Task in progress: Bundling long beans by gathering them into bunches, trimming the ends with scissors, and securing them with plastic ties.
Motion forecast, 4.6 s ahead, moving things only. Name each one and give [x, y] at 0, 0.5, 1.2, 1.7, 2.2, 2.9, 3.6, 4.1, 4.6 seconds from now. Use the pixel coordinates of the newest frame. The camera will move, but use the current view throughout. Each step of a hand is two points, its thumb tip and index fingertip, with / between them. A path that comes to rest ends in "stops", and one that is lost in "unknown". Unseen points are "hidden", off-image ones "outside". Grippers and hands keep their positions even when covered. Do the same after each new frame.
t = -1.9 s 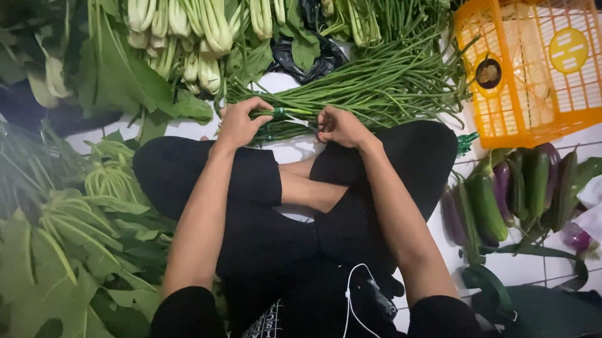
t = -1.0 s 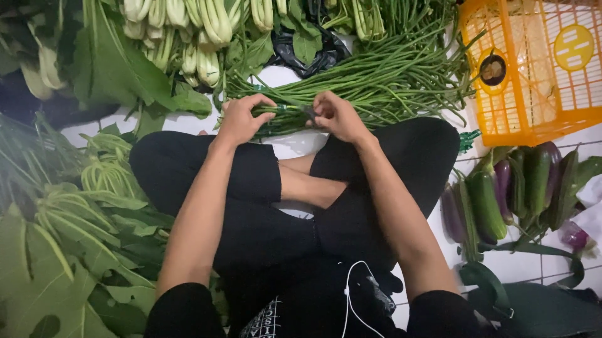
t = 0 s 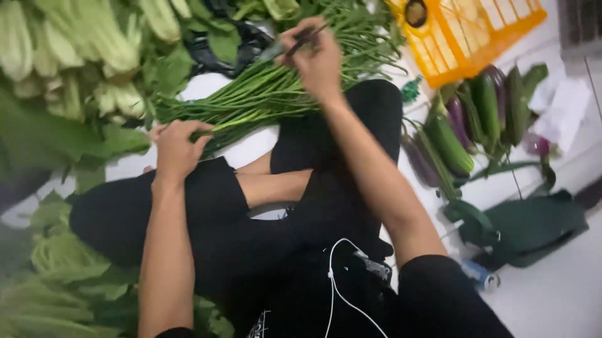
small scissors: [305, 39] [434, 97] [412, 91] [278, 74] [268, 87] [263, 84] [254, 91] [227, 113] [228, 110]
bunch of long beans: hidden hidden hidden hidden hidden hidden [258, 84] [260, 74] [262, 68]
green plastic tie: [271, 53] [422, 95] [409, 89] hidden hidden hidden hidden hidden hidden
green plastic tie: hidden hidden hidden hidden hidden hidden [183, 122] [186, 111] [189, 104]
left hand: [209, 141]/[210, 131] [203, 137]/[204, 131] [201, 146]/[204, 135] [216, 148]/[198, 121] [212, 140]/[196, 113] [192, 118]/[188, 107] [181, 130]/[175, 124] [182, 116]/[177, 108] [184, 108]/[171, 96]
right hand: [290, 45]/[298, 34] [421, 94]/[430, 89] [405, 103]/[416, 83] [291, 101]/[281, 72] [287, 105]/[293, 92] [280, 106]/[286, 99] [270, 104]/[271, 90] [249, 128]/[246, 111] [246, 124]/[243, 108]

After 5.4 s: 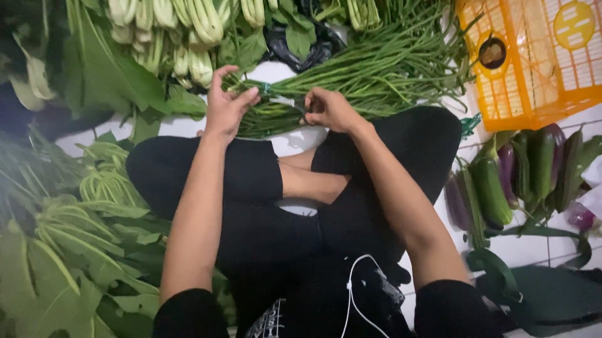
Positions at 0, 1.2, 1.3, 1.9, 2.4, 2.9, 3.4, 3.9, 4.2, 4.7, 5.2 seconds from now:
small scissors: [294, 103] [288, 83] [290, 86] [299, 76] [458, 58] [497, 149] [471, 134] [479, 128] [503, 104] [356, 92] [351, 100]
bunch of long beans: [339, 75] [347, 72] [347, 71] [350, 91] [336, 95] [334, 102] hidden hidden hidden hidden hidden
green plastic tie: [265, 89] [271, 90] [271, 89] [282, 89] [435, 55] [487, 144] [469, 131] hidden hidden hidden hidden
left hand: [255, 89]/[237, 69] [260, 90]/[252, 80] [261, 91]/[253, 81] [272, 109]/[274, 101] [256, 109]/[251, 88] [256, 115]/[250, 100] [258, 120]/[247, 107] [267, 136]/[267, 111] [262, 117]/[255, 103] [251, 109]/[249, 91] [255, 104]/[252, 96]
right hand: [306, 121]/[307, 107] [285, 98]/[290, 74] [277, 96]/[285, 75] [286, 84]/[293, 72] [444, 63]/[451, 52] [491, 157]/[497, 142] [466, 146]/[478, 130] [471, 136]/[483, 124] [470, 116]/[499, 114] [364, 114]/[369, 102] [357, 122]/[367, 113]

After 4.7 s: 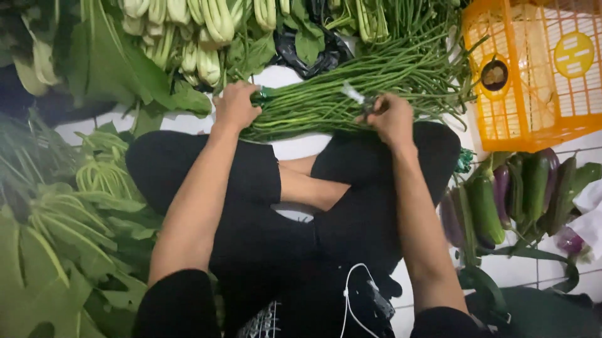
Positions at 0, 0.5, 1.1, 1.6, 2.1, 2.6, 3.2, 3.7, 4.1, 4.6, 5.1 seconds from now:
small scissors: [362, 100] [357, 108] [307, 103] [309, 98] [306, 97] [305, 97] [336, 85] [300, 76] [394, 51] [519, 159] [514, 145]
green plastic tie: [264, 93] [268, 96] [271, 90] [275, 90] [279, 92] [280, 90] [279, 86] [286, 87] [373, 51] [495, 156] [492, 148]
left hand: [259, 110]/[258, 92] [263, 105]/[261, 96] [263, 95]/[264, 86] [265, 94]/[267, 84] [269, 102]/[271, 88] [272, 103]/[272, 90] [270, 100]/[272, 89] [274, 108]/[277, 96] [270, 97]/[272, 85] [265, 94]/[265, 82] [263, 100]/[264, 88]
right hand: [369, 123]/[374, 111] [361, 130]/[372, 122] [318, 118]/[322, 97] [324, 113]/[324, 90] [330, 107]/[320, 88] [319, 105]/[315, 92] [321, 101]/[326, 86] [290, 87]/[295, 74] [380, 54]/[391, 50] [504, 158]/[518, 158] [502, 151]/[511, 148]

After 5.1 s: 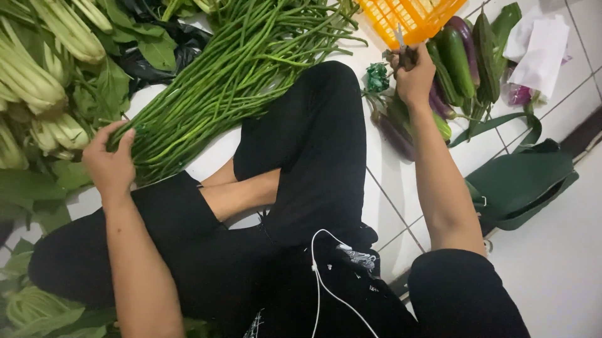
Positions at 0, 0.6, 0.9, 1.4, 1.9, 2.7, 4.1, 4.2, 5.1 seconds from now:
small scissors: [404, 49] [381, 91] [379, 90] [361, 46] [215, 125] [206, 138] [198, 144] stops
green plastic tie: [389, 60] [374, 87] [374, 80] hidden hidden hidden hidden hidden hidden
green plastic tie: hidden hidden hidden hidden [166, 164] [166, 162] [152, 155] [149, 152] [159, 153]
left hand: [131, 136]/[124, 124] [130, 136]/[122, 124] [132, 137]/[124, 125] [150, 169]/[130, 141] [149, 152]/[130, 133] [153, 166]/[152, 170] [143, 159]/[144, 152] [139, 154]/[137, 146] [150, 159]/[143, 152]
right hand: [397, 61]/[403, 53] [389, 100]/[382, 78] [386, 101]/[379, 82] [350, 62]/[361, 40] [243, 133]/[237, 121] [223, 140]/[222, 131] [221, 155]/[213, 139] [221, 154]/[213, 140] [209, 143]/[195, 135]

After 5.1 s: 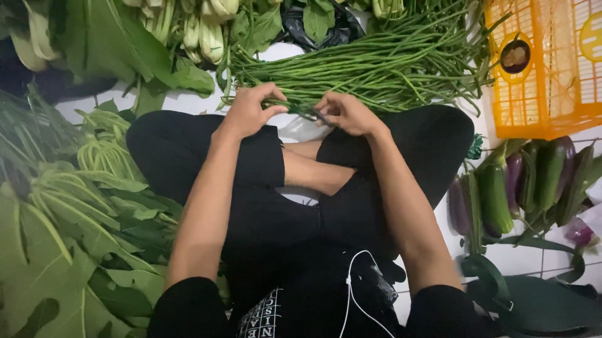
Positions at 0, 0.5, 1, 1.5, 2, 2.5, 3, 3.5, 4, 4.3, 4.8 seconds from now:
small scissors: [315, 114] [317, 93] [312, 85] [484, 69] [532, 139] [522, 138] [522, 142] [485, 153] [485, 145] [495, 143] [333, 101]
bunch of long beans: [357, 105] [354, 107] [355, 108] [350, 110] [339, 116] [337, 115] [337, 116] [335, 114] [320, 113] [316, 117] hidden
green plastic tie: [294, 107] [296, 100] [297, 100] [455, 70] [516, 135] [502, 136] [506, 130] [479, 140] hidden hidden hidden
left hand: [284, 108]/[284, 99] [285, 104]/[284, 98] [287, 111]/[286, 101] [281, 113]/[280, 101] [277, 118]/[277, 106] [276, 119]/[276, 107] [276, 119]/[275, 108] [277, 115]/[277, 108] [262, 118]/[266, 113] [259, 110]/[263, 102] [253, 105]/[266, 83]
right hand: [325, 121]/[318, 108] [294, 111]/[303, 93] [300, 98]/[302, 86] [469, 74]/[477, 62] [531, 140]/[539, 131] [515, 141]/[527, 132] [513, 139]/[526, 134] [487, 154]/[492, 143] [481, 158]/[485, 146] [490, 152]/[500, 133] [347, 121]/[354, 112]

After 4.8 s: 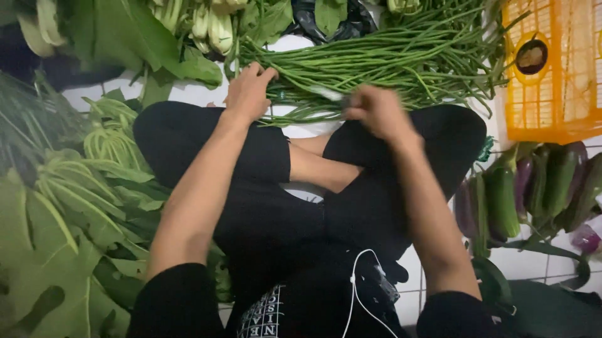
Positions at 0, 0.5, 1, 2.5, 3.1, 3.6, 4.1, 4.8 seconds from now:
small scissors: [340, 98] [305, 108] [305, 108] [315, 93] [327, 88] [373, 85] [550, 148] [506, 145]
green plastic tie: [280, 95] [277, 97] [278, 100] [291, 76] [294, 84] [347, 88] [521, 135] [492, 138]
left hand: [259, 99]/[273, 77] [270, 98]/[267, 97] [272, 105]/[267, 97] [299, 89]/[291, 61] [291, 90]/[292, 82] [293, 99]/[296, 86] [285, 100]/[288, 84] [283, 103]/[286, 88]
right hand: [353, 118]/[361, 109] [318, 124]/[323, 110] [318, 121]/[322, 111] [322, 108]/[317, 90] [300, 97]/[321, 81] [353, 92]/[367, 85] [528, 144]/[547, 141] [499, 156]/[511, 139]

